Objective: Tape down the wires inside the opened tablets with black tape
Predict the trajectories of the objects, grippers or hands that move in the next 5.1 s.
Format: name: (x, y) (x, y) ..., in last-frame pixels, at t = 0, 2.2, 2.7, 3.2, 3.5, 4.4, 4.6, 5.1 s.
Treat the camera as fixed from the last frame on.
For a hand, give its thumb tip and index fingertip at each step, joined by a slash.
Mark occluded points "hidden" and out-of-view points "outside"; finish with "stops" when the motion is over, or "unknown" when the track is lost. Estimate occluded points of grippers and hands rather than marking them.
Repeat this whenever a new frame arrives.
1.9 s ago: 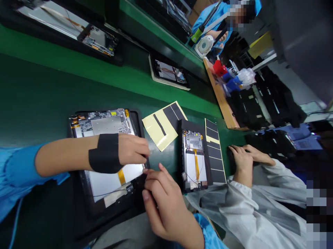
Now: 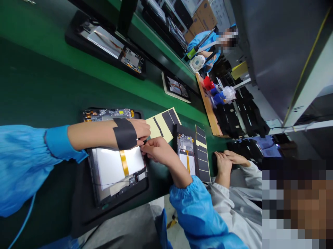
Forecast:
opened tablet in black tray: (117, 156) (151, 40) stops
opened tablet in black tray: (176, 87) (191, 94) (203, 94) (127, 137) (130, 148) (135, 145) (139, 148) (130, 140)
left hand: (149, 140)/(139, 143) (179, 99)/(176, 93) (186, 108)/(186, 96) (119, 221)/(133, 204) (104, 173)/(104, 163) (142, 172)/(132, 165) (150, 172)/(150, 168) (111, 166)/(124, 168)
right hand: (140, 149)/(143, 156) (204, 94)/(204, 95) (209, 97)/(207, 98) (154, 106)/(152, 105) (156, 115)/(157, 106) (153, 173)/(146, 165) (164, 163)/(162, 160) (135, 174)/(129, 173)

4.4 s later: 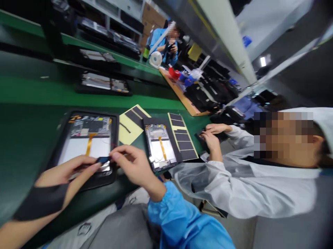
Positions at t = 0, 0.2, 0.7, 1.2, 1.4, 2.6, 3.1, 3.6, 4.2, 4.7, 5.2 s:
opened tablet in black tray: (87, 144) (86, 142) (90, 143) (90, 141) (89, 141) (70, 140) (70, 140) (69, 139) (50, 128) (62, 127) (69, 126)
black tape strip: hidden hidden hidden hidden hidden (58, 203) (55, 196) (75, 142) (107, 164) (105, 163) (104, 163)
black tape strip: hidden hidden hidden hidden hidden hidden hidden (75, 200) (39, 207) (35, 196) (40, 173)
left hand: (105, 165)/(101, 165) (109, 161)/(114, 159) (79, 172)/(95, 170) (81, 172)/(94, 168) (80, 174)/(89, 168) unknown
right hand: (105, 160)/(104, 157) (120, 149)/(121, 148) (104, 171)/(97, 172) (104, 167)/(102, 162) (103, 166)/(104, 165) (52, 199)/(42, 198) (41, 191)/(46, 194) (80, 140)/(81, 142) (122, 162)/(112, 162) (120, 161)/(108, 163) (117, 162)/(109, 163)

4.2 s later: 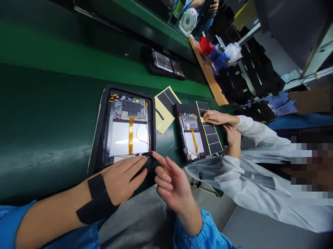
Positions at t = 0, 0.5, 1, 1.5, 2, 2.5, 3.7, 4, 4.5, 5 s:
opened tablet in black tray: (128, 129) (135, 128) (141, 125) (141, 126) (141, 126) (141, 125) (143, 129) (143, 130) (148, 130) (145, 128)
black tape strip: (97, 186) (94, 179) (95, 159) (101, 150) (98, 152) (88, 164) (99, 162) (98, 163) (100, 166) (103, 165)
left hand: (138, 178)/(146, 171) (136, 167)/(142, 166) (140, 161)/(140, 165) (138, 160)/(140, 164) (136, 161)/(142, 164) (133, 166)/(136, 168) (141, 156)/(144, 157) (140, 157)/(142, 160) (144, 161)/(145, 162) (144, 161)/(145, 162)
right hand: (166, 157)/(154, 153) (164, 156)/(149, 153) (163, 157)/(148, 152) (156, 163)/(147, 153) (145, 177)/(147, 154) (142, 178)/(143, 155) (152, 149)/(147, 146) (157, 144)/(155, 149) (177, 138)/(171, 136) (154, 145)/(153, 149)

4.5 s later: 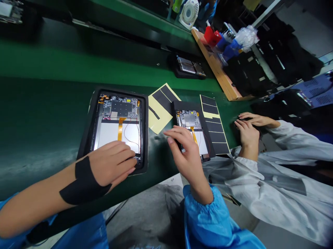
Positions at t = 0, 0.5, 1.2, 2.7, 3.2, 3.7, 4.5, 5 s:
black tape strip: (83, 168) (87, 167) (92, 167) (119, 183) (117, 184) (127, 153) (128, 136) (152, 124)
right hand: (169, 138)/(162, 136) (147, 146)/(146, 150) (151, 139)/(150, 147) (114, 178)/(112, 183) (116, 175)/(110, 183) (135, 142)/(134, 150) (179, 127)/(184, 113) (141, 153)/(149, 135)

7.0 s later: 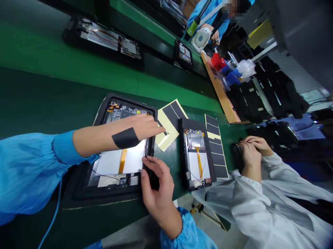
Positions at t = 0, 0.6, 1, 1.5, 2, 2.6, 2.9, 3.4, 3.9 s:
opened tablet in black tray: (121, 148) (120, 147) (120, 148) (120, 147) (120, 146) (121, 147) (121, 147) (121, 150) (123, 156)
black tape strip: (166, 133) (166, 141) (167, 137) (166, 135) (166, 133) (166, 133) (166, 133) (165, 132) hidden
left hand: (148, 127)/(164, 132) (138, 140)/(161, 137) (144, 140)/(162, 136) (145, 142)/(161, 137) (145, 142)/(162, 135) (147, 142)/(162, 135) (147, 139)/(162, 133) (147, 139)/(161, 133) (104, 130)/(104, 118)
right hand: (144, 174)/(150, 159) (146, 174)/(152, 161) (148, 162)/(148, 160) (146, 163)/(148, 160) (148, 154)/(146, 153) (147, 151)/(143, 150) (148, 151)/(148, 141) (127, 190)/(140, 153) (146, 179)/(150, 154)

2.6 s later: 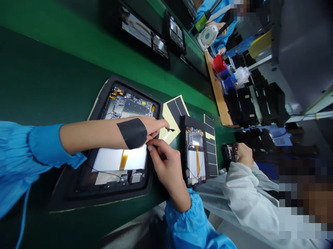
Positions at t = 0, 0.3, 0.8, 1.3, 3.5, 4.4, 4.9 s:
opened tablet in black tray: (123, 140) (124, 142) (140, 153) (161, 194) (235, 22) stops
opened tablet on black foam pad: (144, 33) (144, 33) (144, 33) (144, 33) (179, 60) (130, 157) (122, 136)
black tape strip: (171, 129) (171, 129) (170, 129) hidden hidden (92, 234) (158, 182)
left hand: (150, 138)/(165, 131) (151, 134)/(166, 129) (151, 134)/(166, 130) (105, 120)/(105, 106) (152, 22)/(147, 24) outside/(87, 223) (43, 187)/(26, 148)
right hand: (150, 147)/(145, 146) (151, 147)/(151, 136) (128, 188)/(143, 149) (149, 176)/(153, 150) (193, 52)/(193, 54) (109, 226)/(97, 214) (163, 194)/(157, 186)

